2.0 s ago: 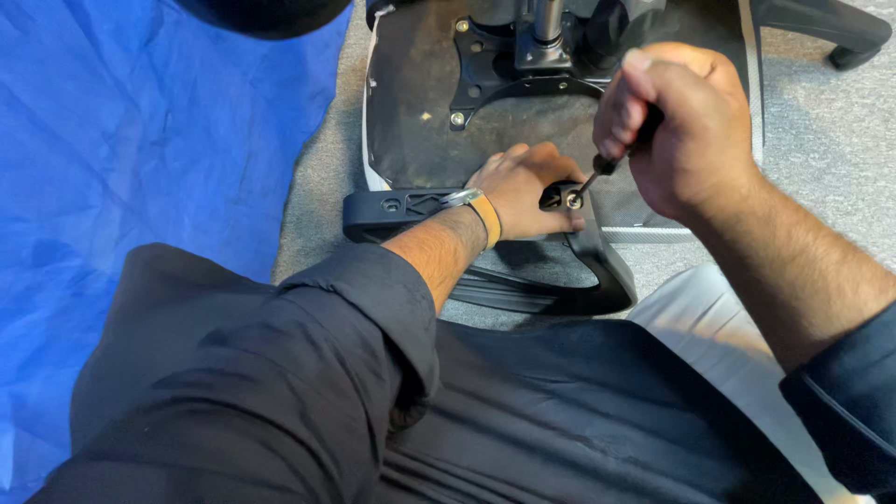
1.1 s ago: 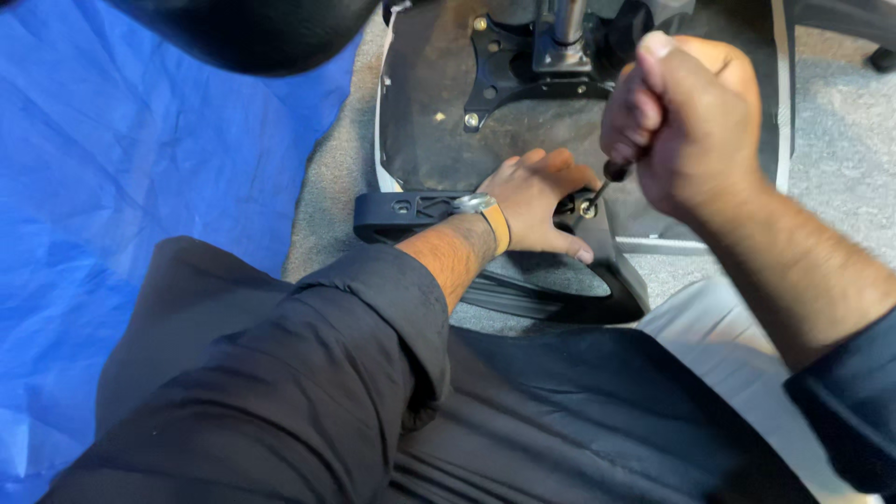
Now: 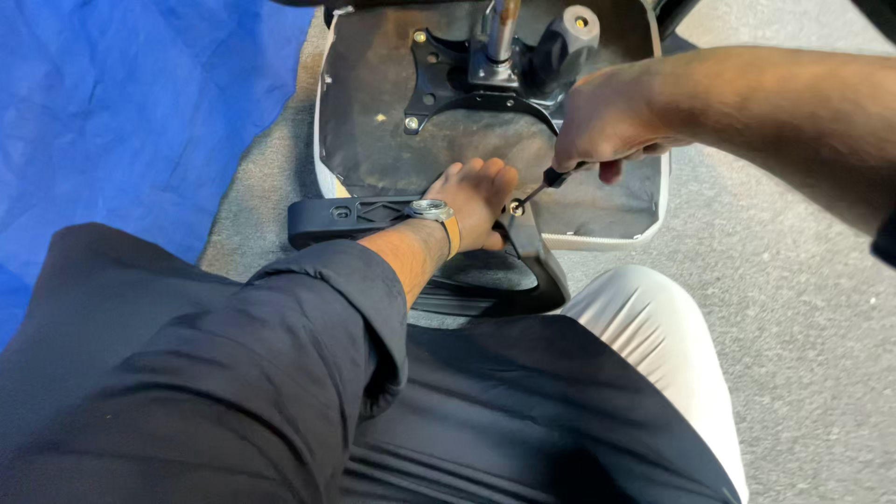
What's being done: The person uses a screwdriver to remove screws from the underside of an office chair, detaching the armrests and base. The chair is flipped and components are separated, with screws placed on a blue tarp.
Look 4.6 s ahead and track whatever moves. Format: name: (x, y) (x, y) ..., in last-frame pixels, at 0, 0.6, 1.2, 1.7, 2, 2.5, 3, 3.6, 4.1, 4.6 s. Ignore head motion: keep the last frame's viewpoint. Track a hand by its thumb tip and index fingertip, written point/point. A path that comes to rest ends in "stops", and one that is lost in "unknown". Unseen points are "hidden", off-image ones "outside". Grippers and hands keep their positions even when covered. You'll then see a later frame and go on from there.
black-handled screwdriver: (559, 172) (529, 180) (538, 169) (569, 165) (555, 162) (530, 176) (608, 164) (544, 212) (527, 209) (537, 200)
left hand: (497, 243)/(508, 182) (500, 244)/(510, 178) (505, 241)/(509, 179) (505, 245)/(505, 183) (506, 241)/(506, 180) (506, 238)/(506, 184) (497, 237)/(497, 186) (481, 240)/(462, 186) (484, 237)/(475, 195) (485, 237)/(471, 192)
right hand: (561, 163)/(592, 169) (567, 167)/(565, 146) (561, 158)/(582, 148) (567, 145)/(574, 160) (560, 156)/(579, 155) (559, 163)/(563, 142) (608, 189)/(648, 181) (515, 266)/(561, 250) (524, 264)/(556, 233) (517, 237)/(563, 220)

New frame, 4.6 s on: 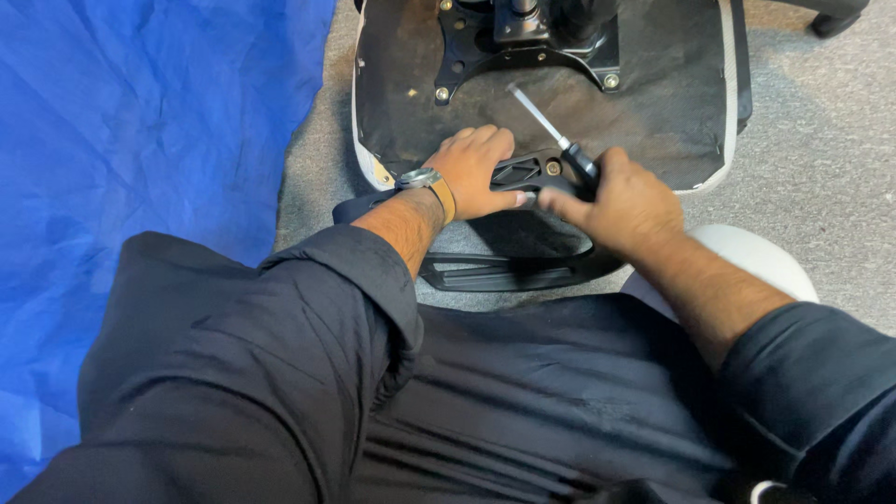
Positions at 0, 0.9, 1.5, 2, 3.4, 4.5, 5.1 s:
black-handled screwdriver: (575, 157) (601, 107) (594, 111) (586, 110) (564, 109) (566, 113) (565, 103)
left hand: (522, 201)/(505, 156) (558, 184)/(559, 150) (553, 166)/(556, 153) (552, 162)/(556, 153) (542, 159)/(555, 154) (537, 206)/(544, 145) (537, 202)/(551, 143)
right hand: (556, 198)/(607, 176) (607, 84)/(635, 41) (628, 6)/(624, 68) (609, 11)/(609, 66) (588, 28)/(581, 62) outside/(613, 70) (530, 88)/(557, 76)

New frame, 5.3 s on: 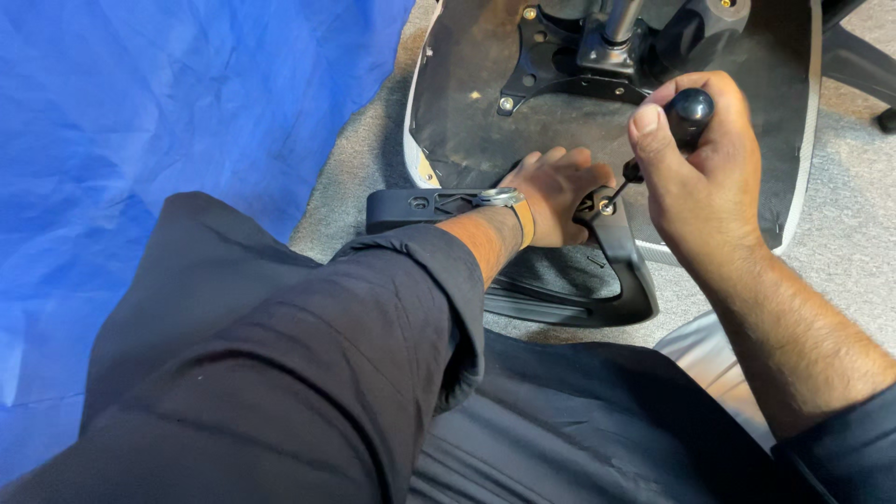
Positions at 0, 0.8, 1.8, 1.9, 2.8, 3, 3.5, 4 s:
black-handled screwdriver: (658, 146) (756, 207) (652, 187) (652, 187) (665, 200) (678, 193) (647, 194) outside
black plastic armrest: (532, 252) (533, 254) (534, 251) (536, 252) (533, 250) (536, 251) (533, 250) (573, 246)
left hand: (579, 240)/(609, 185) (587, 242)/(598, 185) (587, 241)/(596, 182) (586, 239)/(595, 182) (588, 238)/(601, 181) (590, 228)/(600, 182) (592, 225)/(593, 183) (563, 194)/(558, 151)
right hand: (642, 114)/(663, 111) (865, 149)/(864, 158) (602, 202)/(636, 196) (604, 201)/(641, 195) (656, 162)/(670, 132) (695, 140)/(710, 111) (672, 137)/(687, 120) outside

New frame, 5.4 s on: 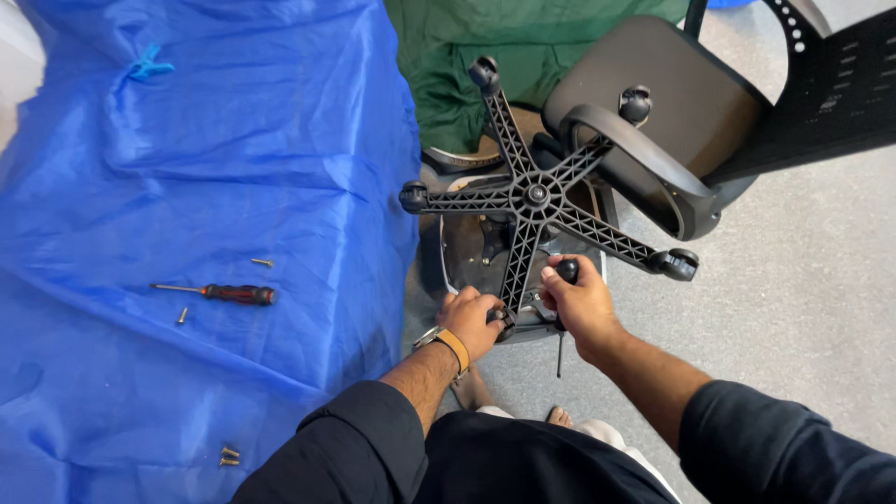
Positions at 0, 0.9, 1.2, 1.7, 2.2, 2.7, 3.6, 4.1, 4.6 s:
black-handled screwdriver: (564, 301) (560, 264) (566, 266) (494, 330) (332, 347) (254, 330) (232, 331) stops
red and black screwdriver: (224, 293) (224, 293) (224, 293) (224, 293) (224, 293) (224, 293) (218, 286) (388, 259) (583, 249)
left hand: (502, 326)/(504, 307) (495, 288)/(488, 291) (492, 255)/(478, 250) (433, 317)/(454, 302) (324, 335)/(331, 320) (230, 386)/(205, 382) (265, 389)/(236, 378) (375, 303)/(369, 291) (532, 264)/(526, 260)
right hand: (546, 271)/(549, 264) (596, 241)/(590, 223) (607, 281)/(588, 256) (554, 344)/(552, 355) (371, 364)/(368, 367) (286, 341)/(291, 343) (239, 303)/(255, 283) (399, 295)/(410, 294) (571, 286)/(572, 273)

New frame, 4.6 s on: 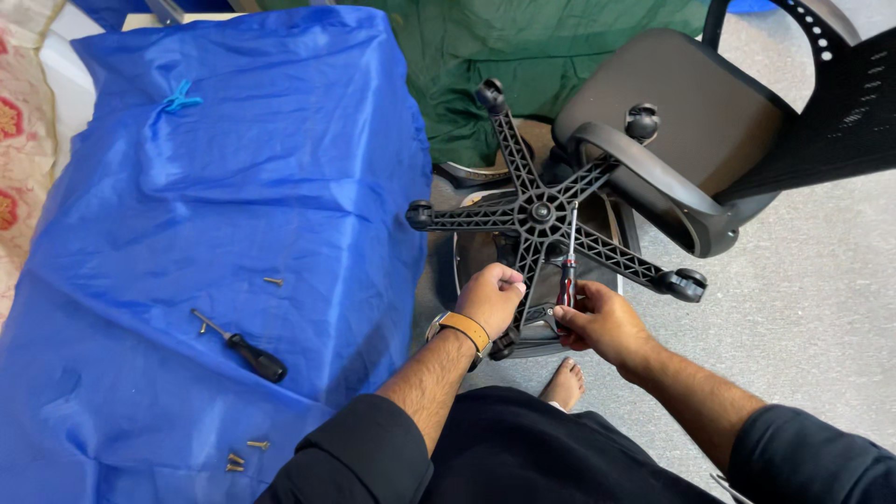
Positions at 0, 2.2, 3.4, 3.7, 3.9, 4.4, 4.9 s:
red and black screwdriver: (568, 273) hidden (630, 201) (642, 200) (662, 189) (635, 246) (606, 284)
office chair seat with wheeled base: (542, 249) (554, 243) (557, 241) (558, 244) (560, 249) (556, 269) (530, 300)
black plastic armrest: (535, 330) (535, 330) (479, 367) (471, 374) (479, 373) (505, 397) (504, 402)
black office chair with mesh back: (693, 126) hidden (720, 130) stops
left hand: (521, 286)/(516, 281) (587, 288)/(551, 267) (560, 254)/(523, 248) (568, 246)/(528, 242) (567, 263)/(529, 251) (562, 313)/(522, 286) (524, 357)/(494, 331)

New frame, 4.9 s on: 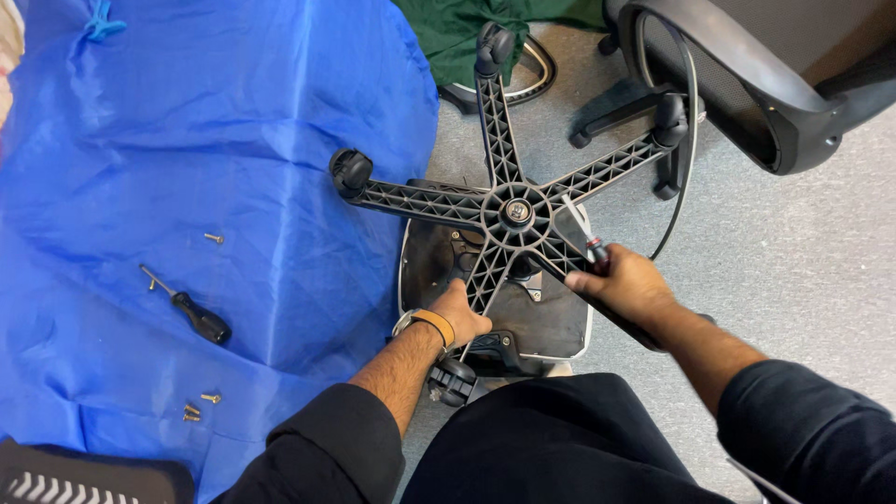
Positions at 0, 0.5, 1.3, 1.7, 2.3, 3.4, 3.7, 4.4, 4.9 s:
red and black screwdriver: (592, 245) (793, 109) (582, 241) (554, 262) (604, 266) (645, 89) hidden hidden hidden
office chair seat with wheeled base: (504, 259) (494, 262) (491, 262) (487, 262) (510, 260) (509, 260) (529, 243) (546, 251) (549, 262)
black plastic armrest: (490, 353) (479, 359) (474, 352) (470, 358) (463, 362) (423, 336) (429, 306) (423, 314) (425, 323)
black office chair with mesh back: (770, 56) (734, 69) (704, 90) stops
left hand: (486, 325)/(461, 292) (478, 336)/(453, 298) (472, 335)/(451, 305) (479, 331)/(458, 303) (471, 325)/(455, 289) (422, 352)/(408, 353) (450, 347)/(460, 354) (470, 340)/(475, 332) (470, 341)/(472, 328)
right hand: (579, 277)/(609, 266) (739, 127)/(755, 126) (560, 253)/(567, 261) (541, 301)/(568, 272) (571, 298)/(583, 287) (558, 174)/(554, 205) (645, 77)/(606, 143) (710, 28)/(695, 69) (714, 55)/(702, 84)

